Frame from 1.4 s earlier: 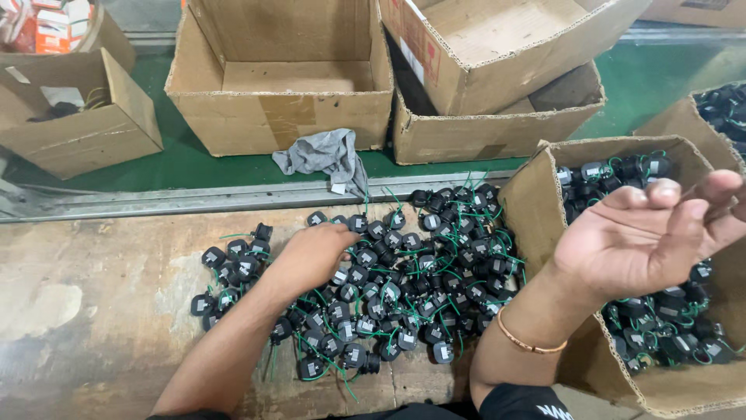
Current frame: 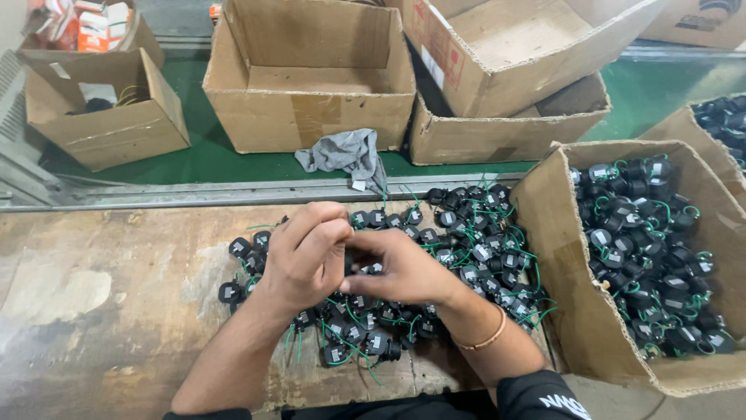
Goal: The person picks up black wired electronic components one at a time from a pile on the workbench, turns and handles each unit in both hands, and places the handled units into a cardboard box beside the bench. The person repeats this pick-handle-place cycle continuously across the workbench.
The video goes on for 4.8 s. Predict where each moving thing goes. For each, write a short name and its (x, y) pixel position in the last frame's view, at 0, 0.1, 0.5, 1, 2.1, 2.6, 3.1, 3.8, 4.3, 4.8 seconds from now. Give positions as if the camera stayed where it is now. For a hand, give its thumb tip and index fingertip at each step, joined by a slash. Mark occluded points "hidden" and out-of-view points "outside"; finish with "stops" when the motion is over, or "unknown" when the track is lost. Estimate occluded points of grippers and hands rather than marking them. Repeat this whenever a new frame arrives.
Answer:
black component with green wire: (349, 261) (354, 275) (372, 279) (392, 328) (440, 373) (426, 323) hidden hidden hidden hidden
black component with green wire: hidden hidden hidden hidden hidden (410, 297) (427, 332) (445, 305) (440, 317) (435, 329)
left hand: (344, 231)/(344, 228) (349, 235)/(349, 230) (357, 298)/(371, 287) (390, 321)/(401, 306) (343, 263)/(346, 258) (388, 287)/(400, 281) (422, 337)/(419, 333) (383, 289)/(379, 272) (381, 285)/(387, 277) (383, 295)/(385, 290)
right hand: (348, 291)/(334, 254) (349, 308)/(335, 264) (370, 302)/(359, 263) (396, 339)/(385, 310) (429, 378)/(419, 361) (416, 344)/(416, 286) (411, 337)/(409, 311) (430, 319)/(438, 284) (424, 325)/(418, 306) (416, 339)/(414, 314)

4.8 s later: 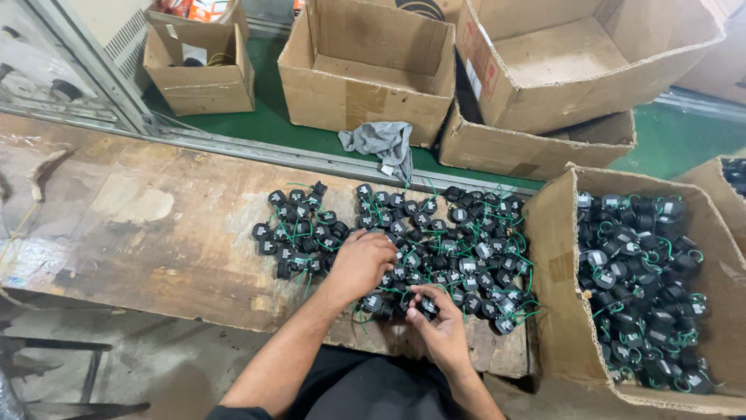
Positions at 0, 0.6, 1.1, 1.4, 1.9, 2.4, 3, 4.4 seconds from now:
black component with green wire: hidden (412, 297) (406, 313) (435, 310) (437, 314) (430, 323) (443, 325) (534, 340)
black component with green wire: hidden hidden hidden hidden (409, 260) (416, 306) (426, 309) (525, 315)
left hand: (388, 268)/(390, 264) (413, 274)/(420, 268) (411, 305)/(403, 299) (396, 264)/(397, 249) (395, 254)/(403, 249) (406, 307)/(404, 297) (378, 223)/(380, 216) (378, 259)/(371, 246)
right hand: (408, 312)/(411, 290) (396, 306)/(409, 268) (395, 322)/(397, 296) (404, 312)/(420, 306) (408, 313)/(414, 287) (401, 320)/(410, 297) (411, 317)/(418, 298) (503, 328)/(518, 304)

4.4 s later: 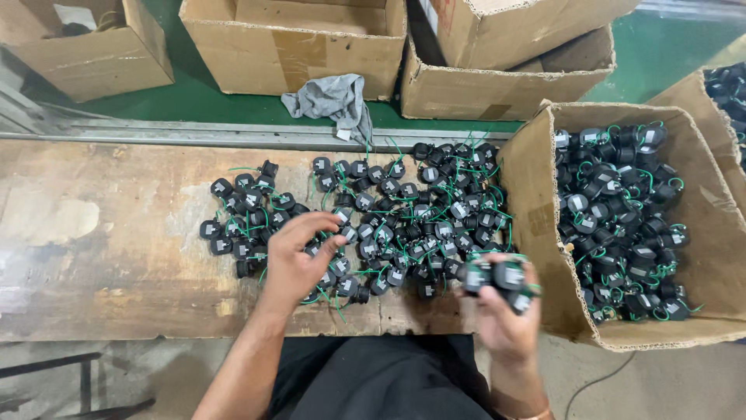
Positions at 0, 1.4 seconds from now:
right hand: (487, 293)/(500, 264) (590, 270)/(585, 249)

